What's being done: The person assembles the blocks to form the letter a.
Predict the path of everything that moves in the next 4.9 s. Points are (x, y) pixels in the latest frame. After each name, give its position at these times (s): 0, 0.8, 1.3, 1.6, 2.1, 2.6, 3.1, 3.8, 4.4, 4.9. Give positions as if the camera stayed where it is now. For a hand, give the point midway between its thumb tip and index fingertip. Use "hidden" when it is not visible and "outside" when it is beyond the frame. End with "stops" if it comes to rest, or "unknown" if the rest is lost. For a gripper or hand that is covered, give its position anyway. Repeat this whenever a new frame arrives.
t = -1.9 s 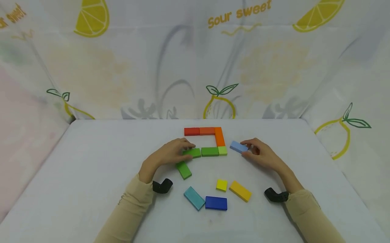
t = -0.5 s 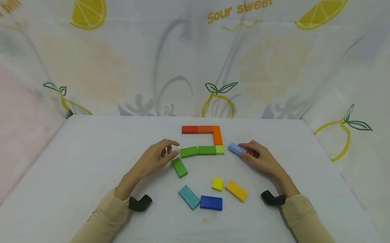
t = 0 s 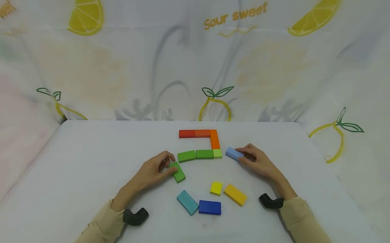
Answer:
left hand: (172, 167) (171, 166) (171, 163) (171, 162) (171, 162) (172, 162) (182, 155) (189, 155) stops

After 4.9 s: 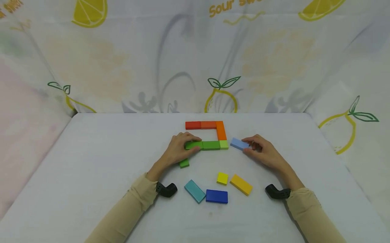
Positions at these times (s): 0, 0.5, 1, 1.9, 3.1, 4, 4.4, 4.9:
green rectangular block: (184, 162) (184, 162) (183, 158) (182, 157) stops
left hand: (196, 146) (193, 142) (175, 149) (174, 151) (178, 148) (179, 149) (178, 149) (178, 146)

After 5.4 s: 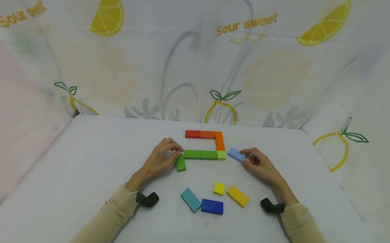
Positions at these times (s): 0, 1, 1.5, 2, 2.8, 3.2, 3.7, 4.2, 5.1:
teal block: (191, 200) (191, 200) (192, 189) (192, 181) stops
dark blue block: (212, 207) (212, 207) (212, 207) (212, 206) (212, 208) (213, 210) (214, 183) (229, 169) (226, 174)
left hand: (177, 153) (189, 201) (189, 190) (188, 181) (187, 179) (187, 179) (178, 160) stops
right hand: (239, 158) (239, 158) (230, 166) (211, 201) (205, 211) (206, 215) (211, 185) (226, 173) (225, 176)

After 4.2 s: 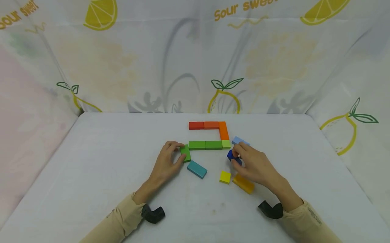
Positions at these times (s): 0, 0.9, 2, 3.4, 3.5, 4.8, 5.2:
left hand: (181, 152) (180, 150) (183, 151) (182, 151) (182, 151) (189, 160) (186, 156)

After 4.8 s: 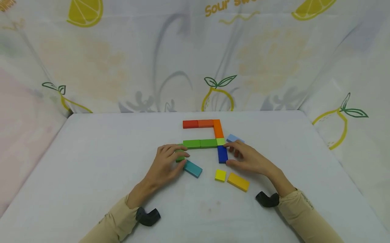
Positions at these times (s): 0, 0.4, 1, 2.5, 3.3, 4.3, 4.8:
left hand: (183, 160) (180, 156) (176, 151) (177, 152) (179, 153) (186, 168) (185, 167)

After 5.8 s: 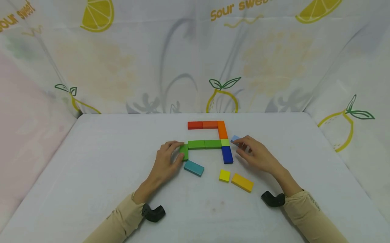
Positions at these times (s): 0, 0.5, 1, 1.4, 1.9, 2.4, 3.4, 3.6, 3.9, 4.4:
light blue block: (236, 140) (240, 142) (238, 142) (231, 148) (222, 158) (218, 162) (212, 170) (211, 171) (210, 172) (210, 175)
left hand: (180, 150) (179, 151) (180, 150) (189, 163) (192, 171) (193, 171) (192, 172) (193, 174) (193, 174) (200, 178)
right hand: (233, 149) (242, 145) (240, 144) (233, 150) (224, 158) (220, 163) (215, 172) (214, 173) stops

